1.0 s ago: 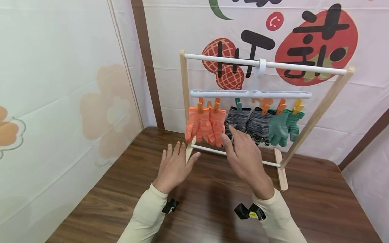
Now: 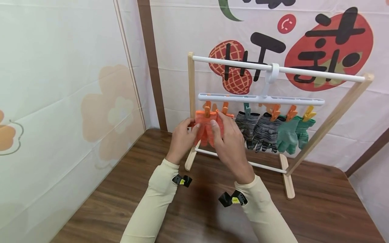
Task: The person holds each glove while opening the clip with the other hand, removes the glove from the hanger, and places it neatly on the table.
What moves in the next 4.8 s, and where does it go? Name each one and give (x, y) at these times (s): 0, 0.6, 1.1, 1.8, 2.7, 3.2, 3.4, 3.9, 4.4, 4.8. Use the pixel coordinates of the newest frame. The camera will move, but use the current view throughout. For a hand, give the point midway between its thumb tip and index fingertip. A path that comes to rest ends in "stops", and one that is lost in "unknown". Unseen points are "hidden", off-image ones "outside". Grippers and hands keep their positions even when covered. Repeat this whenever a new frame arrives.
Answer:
orange knit glove: (204, 127) (199, 131) (199, 133) (201, 137) (190, 152) (183, 180) (181, 186) (179, 193) (183, 199) (183, 199)
left hand: (191, 123) (188, 118) (188, 118) (189, 121) (181, 137) (177, 162) (174, 167) (165, 175) (167, 176) (179, 159)
right hand: (207, 116) (203, 112) (198, 106) stops

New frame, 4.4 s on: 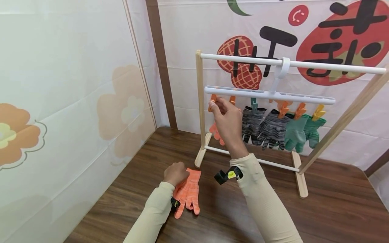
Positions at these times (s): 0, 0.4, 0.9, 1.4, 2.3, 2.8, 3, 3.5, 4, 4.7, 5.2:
orange knit glove: (216, 134) (216, 134) (216, 134) (232, 132) (231, 133) (231, 136) (232, 136) (230, 142) (227, 158) (222, 182) (218, 190)
left hand: (176, 174) (188, 157) (207, 125) (213, 119) (216, 117) (219, 117) (219, 117) (218, 123) (216, 140) (213, 163) (209, 170)
right hand: (204, 100) (205, 102) (214, 105) (233, 104) (228, 102) (225, 100) stops

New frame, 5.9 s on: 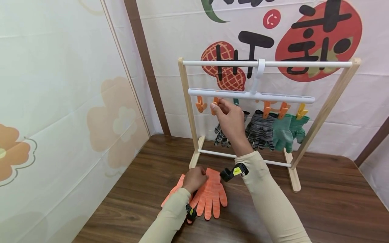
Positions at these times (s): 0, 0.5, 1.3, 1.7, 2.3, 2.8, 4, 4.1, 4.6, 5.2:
orange knit glove: (210, 193) (224, 199) stops
gray striped glove: (221, 136) (221, 136) (221, 136) (221, 136) (221, 136) (237, 134) (237, 139) (237, 139) (238, 142) (240, 163)
left hand: (197, 177) (202, 168) (207, 153) (208, 146) (212, 137) (220, 130) (224, 125) (224, 124) (222, 128) (224, 150)
right hand: (205, 101) (207, 105) (216, 110) (224, 109) (239, 107) (234, 107) (229, 105) stops

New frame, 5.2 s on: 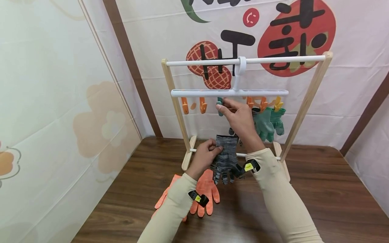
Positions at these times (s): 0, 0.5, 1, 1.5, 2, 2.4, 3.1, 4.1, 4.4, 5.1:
gray striped glove: (227, 159) (233, 180) (236, 192) (235, 195) stops
gray striped glove: (234, 132) (234, 132) (234, 132) (234, 132) (234, 132) (234, 132) (234, 132) (234, 132) (234, 132) (245, 124)
left hand: (213, 148) (221, 163) (222, 175) (221, 178) (220, 179) (218, 174) (218, 149) (225, 130) (226, 127) (225, 124)
right hand: (211, 102) (210, 102) (210, 102) (210, 102) (210, 102) (209, 103) (212, 104) (242, 96) (246, 97) (243, 103)

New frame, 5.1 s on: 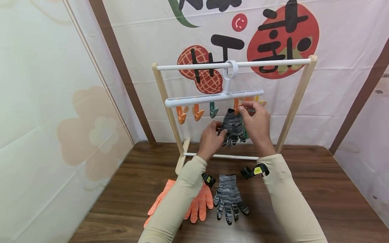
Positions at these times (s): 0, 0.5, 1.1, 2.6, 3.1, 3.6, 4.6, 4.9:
gray striped glove: (233, 127) (232, 127) (234, 130) (230, 138) (222, 151) (209, 172) (192, 214) (189, 230)
left hand: (217, 126) (216, 123) (217, 124) (217, 128) (210, 141) (198, 159) (179, 198) (177, 216)

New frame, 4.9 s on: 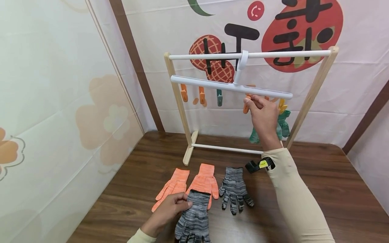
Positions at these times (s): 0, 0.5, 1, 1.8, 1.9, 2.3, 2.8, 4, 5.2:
gray striped glove: (194, 217) (190, 225) (191, 226) (197, 224) stops
green glove: (255, 136) (255, 136) (255, 136) (255, 136) (255, 136) (255, 136) (255, 136) (261, 131) (261, 135)
left hand: (183, 204) (178, 218) (178, 218) (225, 143) (230, 136) (240, 129) (250, 126) (247, 126) (247, 121)
right hand: (238, 97) (238, 97) (238, 97) (239, 99) (240, 99) (243, 102) (245, 105) (261, 103) (255, 102)

